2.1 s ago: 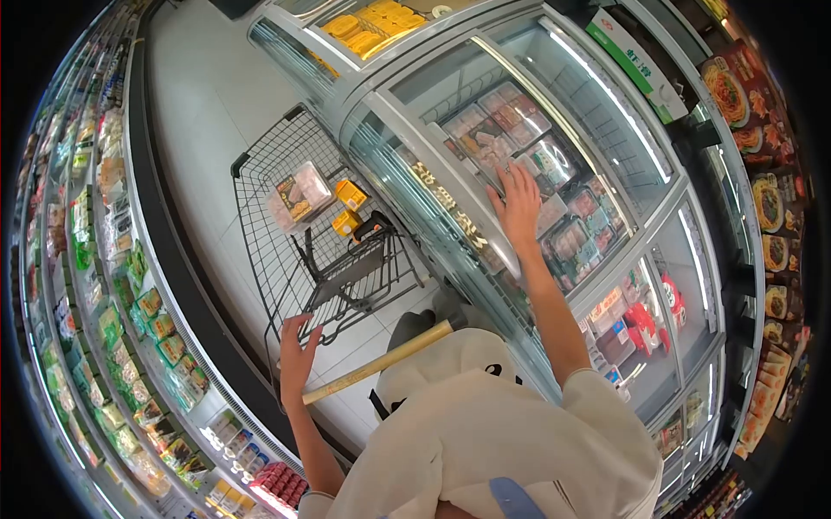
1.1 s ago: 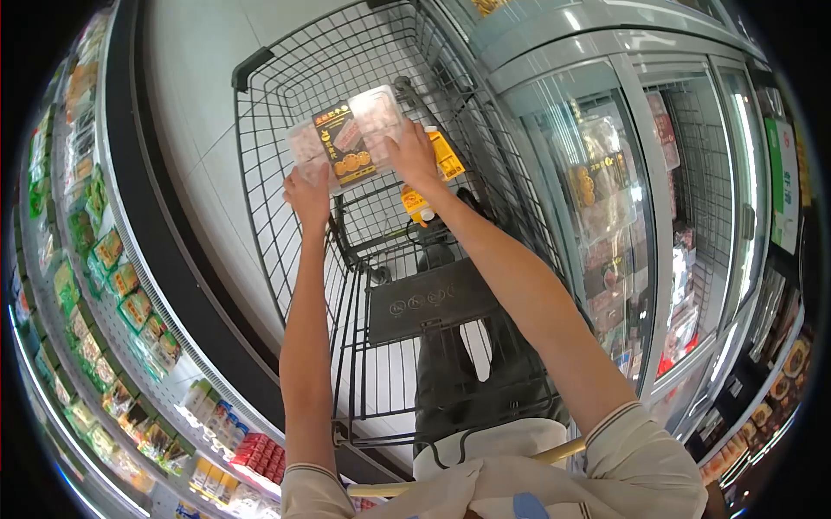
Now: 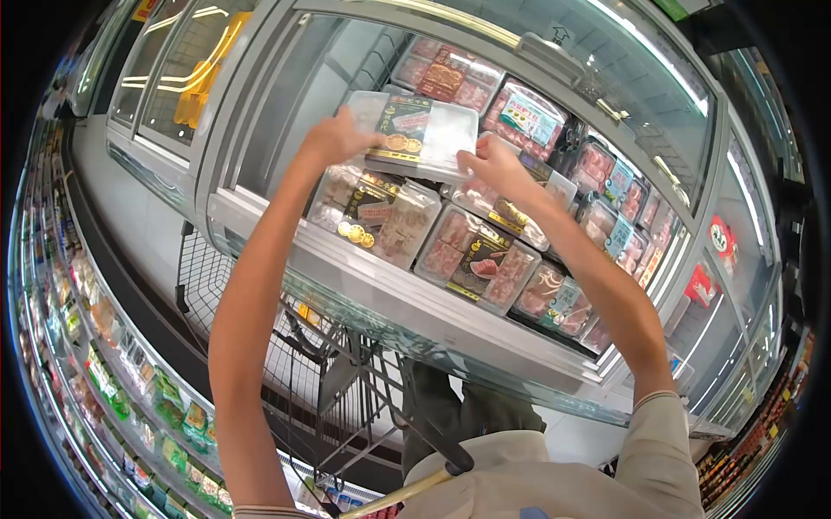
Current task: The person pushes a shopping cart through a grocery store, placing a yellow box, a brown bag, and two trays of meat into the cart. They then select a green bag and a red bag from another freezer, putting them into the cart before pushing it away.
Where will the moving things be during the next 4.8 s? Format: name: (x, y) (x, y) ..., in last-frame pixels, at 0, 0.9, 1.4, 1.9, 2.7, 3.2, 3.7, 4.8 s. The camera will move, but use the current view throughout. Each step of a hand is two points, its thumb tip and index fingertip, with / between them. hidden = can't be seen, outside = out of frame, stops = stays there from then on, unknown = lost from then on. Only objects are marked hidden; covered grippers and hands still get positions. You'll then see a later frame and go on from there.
meat roll tray with black label: (410, 134) (226, 228) hidden hidden hidden hidden hidden hidden
second meat roll tray with black label: hidden (171, 337) (255, 298) (221, 297) (426, 129) (438, 137) stops
dark meat tray with blue label: hidden hidden hidden (265, 297) (265, 297) (265, 297) (260, 296) (240, 250)
left hand: (380, 141)/(346, 117) (254, 275)/(224, 264) (256, 324)/(247, 327) (218, 336)/(219, 336) (381, 133)/(361, 128) (280, 221)/(268, 191) (271, 314)/(272, 321) (199, 317)/(192, 292)
right hand: (458, 159)/(472, 158) (367, 186)/(357, 160) (258, 284)/(260, 265) (214, 281)/(212, 273) (474, 151)/(475, 162) (442, 184)/(434, 161) (264, 303)/(258, 282) (277, 237)/(318, 176)

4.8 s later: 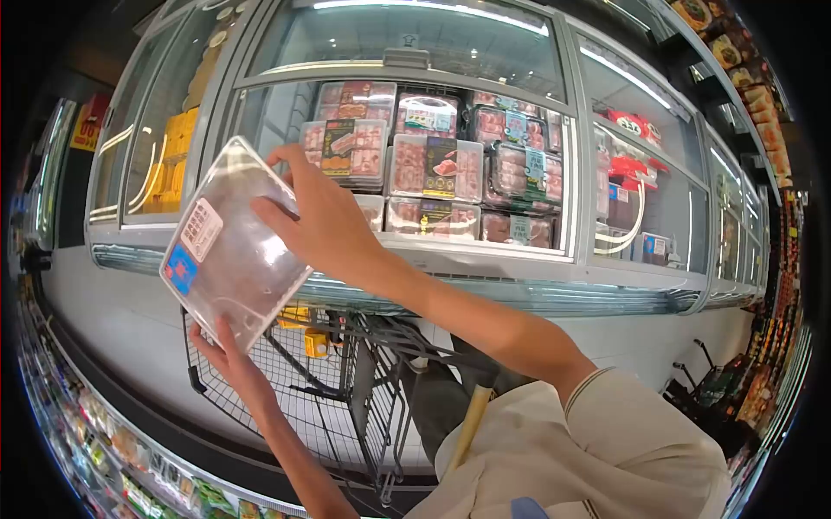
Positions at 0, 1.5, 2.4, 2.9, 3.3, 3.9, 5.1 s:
wire shopping cart: (325, 376) (325, 376) (325, 376) (325, 376) (325, 376) (325, 376) (253, 383)
dark meat tray with blue label: (238, 244) (650, 289) (588, 243) (601, 239) (601, 239) hidden hidden
second sliding glass freezer lid: (643, 208) (668, 161) (663, 144) (663, 144) (639, 150) (643, 213) (631, 214)
left hand: (214, 322)/(202, 316) (643, 297)/(617, 281) (557, 239)/(554, 231) (600, 220)/(588, 211) (618, 333)/(614, 320) (471, 515)/(462, 511) (335, 499)/(343, 507)
right hand: (264, 208)/(279, 165) (680, 190)/(682, 178) (611, 237)/(610, 237) (692, 171)/(696, 160) (671, 177)/(669, 174) (657, 257)/(661, 245) (411, 69)/(412, 49)

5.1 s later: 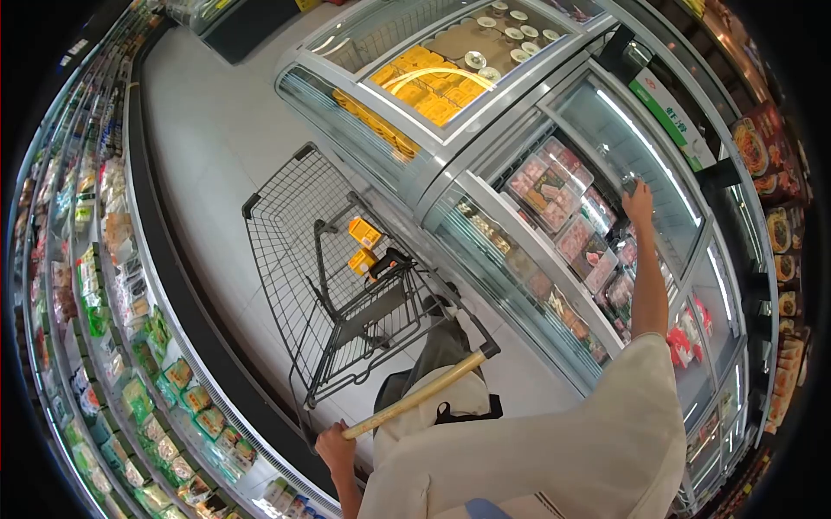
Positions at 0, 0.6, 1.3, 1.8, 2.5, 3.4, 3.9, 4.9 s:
wire shopping cart: (344, 285) (284, 234) (226, 160) (221, 108) (268, 44) outside outside outside
sliding glass freezer lid: (634, 169) (587, 217) (631, 243) (631, 243) (631, 243) (631, 243) hidden hidden
left hand: (344, 423)/(342, 434) (271, 358)/(267, 370) (186, 243)/(183, 251) (169, 172)/(167, 175) (211, 75)/(207, 77) outside/(301, 0) outside outside
right hand: (627, 189)/(635, 177) (572, 238)/(576, 240) (232, 203)/(246, 195) (212, 141)/(218, 139) (245, 63)/(252, 61) (335, 0)/(339, 1) outside outside

